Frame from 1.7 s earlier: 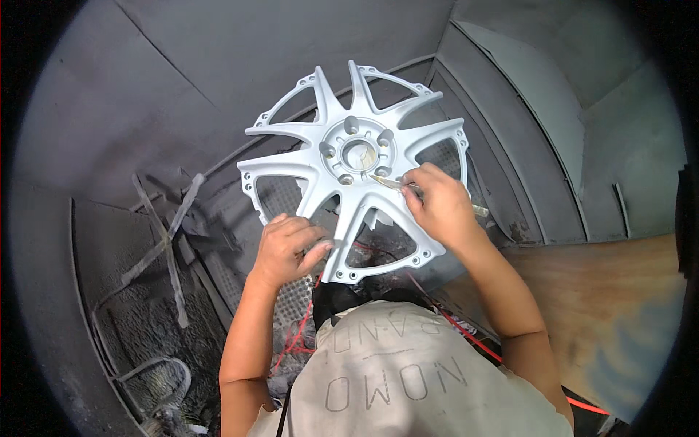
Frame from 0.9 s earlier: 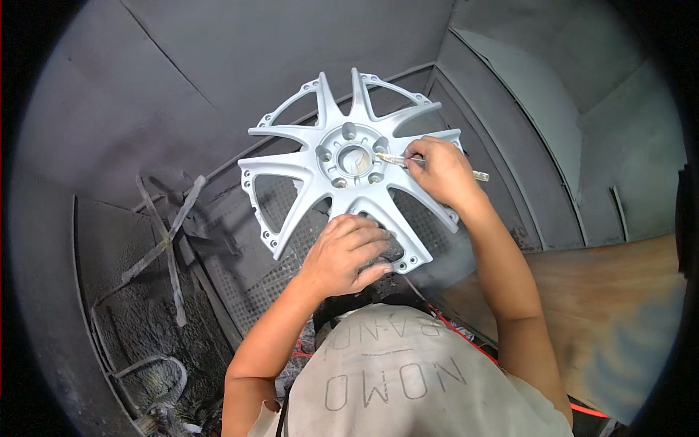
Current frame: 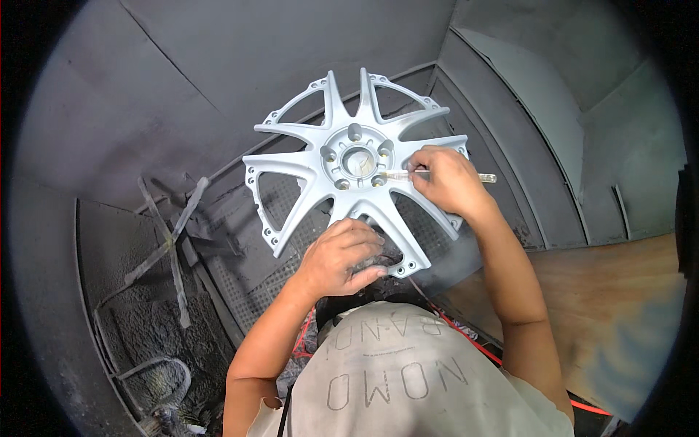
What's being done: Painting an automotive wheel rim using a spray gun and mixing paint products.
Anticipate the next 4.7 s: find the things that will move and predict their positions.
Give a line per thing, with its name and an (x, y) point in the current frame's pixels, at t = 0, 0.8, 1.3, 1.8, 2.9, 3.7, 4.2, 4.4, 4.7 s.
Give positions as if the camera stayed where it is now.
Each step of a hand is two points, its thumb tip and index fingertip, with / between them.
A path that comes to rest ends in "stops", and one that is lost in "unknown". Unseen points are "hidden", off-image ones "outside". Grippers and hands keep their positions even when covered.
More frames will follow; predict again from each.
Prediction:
light gray spoked wheel rim: (359, 163) (351, 168) (329, 175) (322, 179) (308, 195) (280, 208) stops
slim metal scraping tool: (435, 176) (426, 202) (435, 199) (411, 188) (417, 200) (366, 210) (363, 216) stops
left hand: (382, 272)/(381, 250) (354, 266)/(352, 248) (362, 276)/(358, 228) (351, 291)/(352, 273) (303, 289)/(297, 269) (288, 299)/(282, 283) (284, 299)/(278, 286) (281, 297)/(275, 284) (278, 297)/(272, 284)
right hand: (417, 176)/(415, 169) (407, 194)/(406, 189) (412, 195)/(429, 190) (389, 184)/(394, 178) (398, 199)/(401, 190) (348, 212)/(347, 203) (341, 218)/(342, 211) (340, 219)/(340, 210) (335, 222)/(337, 215)

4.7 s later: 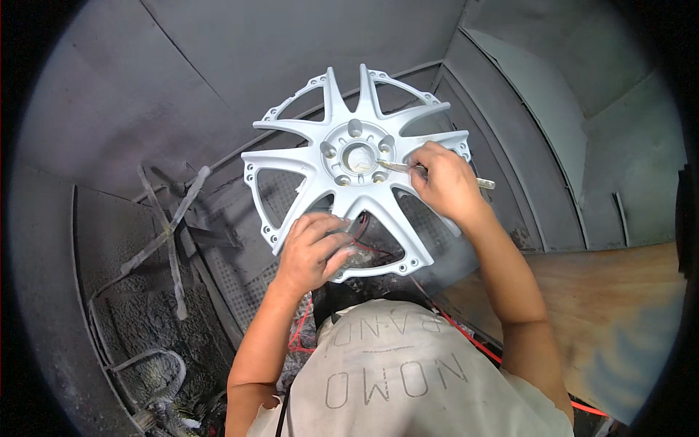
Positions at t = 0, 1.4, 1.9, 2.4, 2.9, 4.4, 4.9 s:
light gray spoked wheel rim: (358, 158) (336, 164) (337, 164) (340, 164) (342, 161) stops
slim metal scraping tool: (435, 175) (419, 178) (419, 181) (421, 176) (425, 180) (435, 335) (432, 298)
left hand: (350, 253)/(347, 237) (367, 271)/(367, 238) (364, 268)/(365, 238) (363, 264)/(366, 235) (365, 265)/(365, 234) (412, 205)/(401, 154) (412, 246)/(413, 198)
right hand: (414, 178)/(414, 172) (396, 180)/(399, 173) (397, 180)/(399, 174) (400, 176)/(401, 170) (402, 178)/(404, 174) (431, 332)/(429, 335) (428, 293)/(429, 287)

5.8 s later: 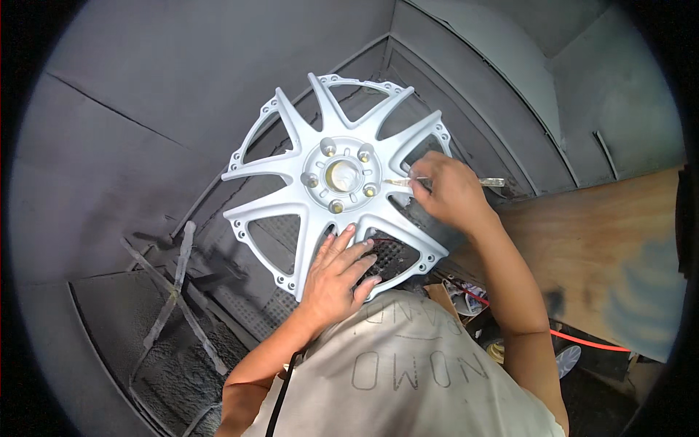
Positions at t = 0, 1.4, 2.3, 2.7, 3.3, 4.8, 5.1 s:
light gray spoked wheel rim: (342, 176) (329, 174) (320, 179) (331, 162) stops
slim metal scraping tool: (442, 182) (431, 163) (450, 313) (488, 324) (493, 347) hidden hidden
small folded sandpaper: hidden hidden hidden hidden hidden (542, 308) (493, 363)
left hand: (373, 281)/(372, 260) (307, 269)/(308, 246) (402, 243)/(391, 184) (435, 190)/(416, 156) (428, 297)/(423, 289) (493, 373)/(495, 358) (495, 375)/(493, 358)
right hand: (415, 180)/(418, 175) (404, 167)/(404, 160) (443, 317)/(444, 316) (486, 325)/(486, 327) (495, 345)/(488, 342) (539, 310)/(537, 309) (493, 360)/(495, 358)

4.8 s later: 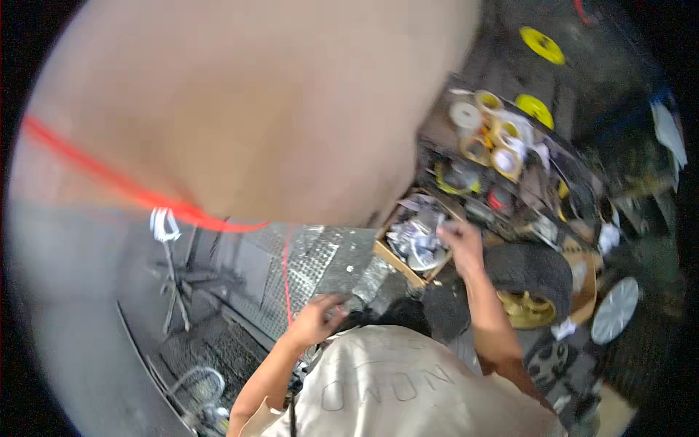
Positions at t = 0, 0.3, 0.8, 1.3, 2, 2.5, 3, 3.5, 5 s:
light gray spoked wheel rim: (165, 225) (165, 225) (165, 225) (165, 225) (165, 225) (160, 176) (157, 174) (150, 176) (152, 171)
small folded sandpaper: (449, 227) (335, 301) (232, 283) (209, 260) (184, 227) (192, 186) (180, 178) (183, 172) (176, 190)
left hand: (344, 316)/(345, 297) (328, 315)/(325, 293) (226, 290)/(228, 277) (203, 257)/(209, 261) (177, 221)/(182, 223) (184, 211)/(179, 201) (190, 211)/(184, 201) (184, 211)/(180, 204) (185, 207)/(181, 203)
right hand: (439, 231)/(441, 231) (345, 299)/(349, 298) (237, 280)/(240, 277) (208, 255)/(213, 249) (187, 235)/(191, 224) (195, 192)/(192, 180) (183, 185)/(183, 174) (186, 176)/(186, 171) (181, 194)/(178, 185)

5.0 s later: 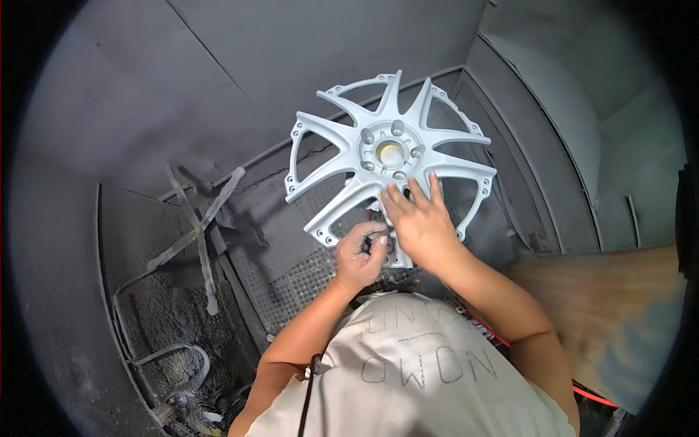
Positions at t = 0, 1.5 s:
left hand: (380, 235)/(377, 224) (368, 205)/(366, 200)
right hand: (397, 223)/(389, 196) (407, 212)/(399, 191)

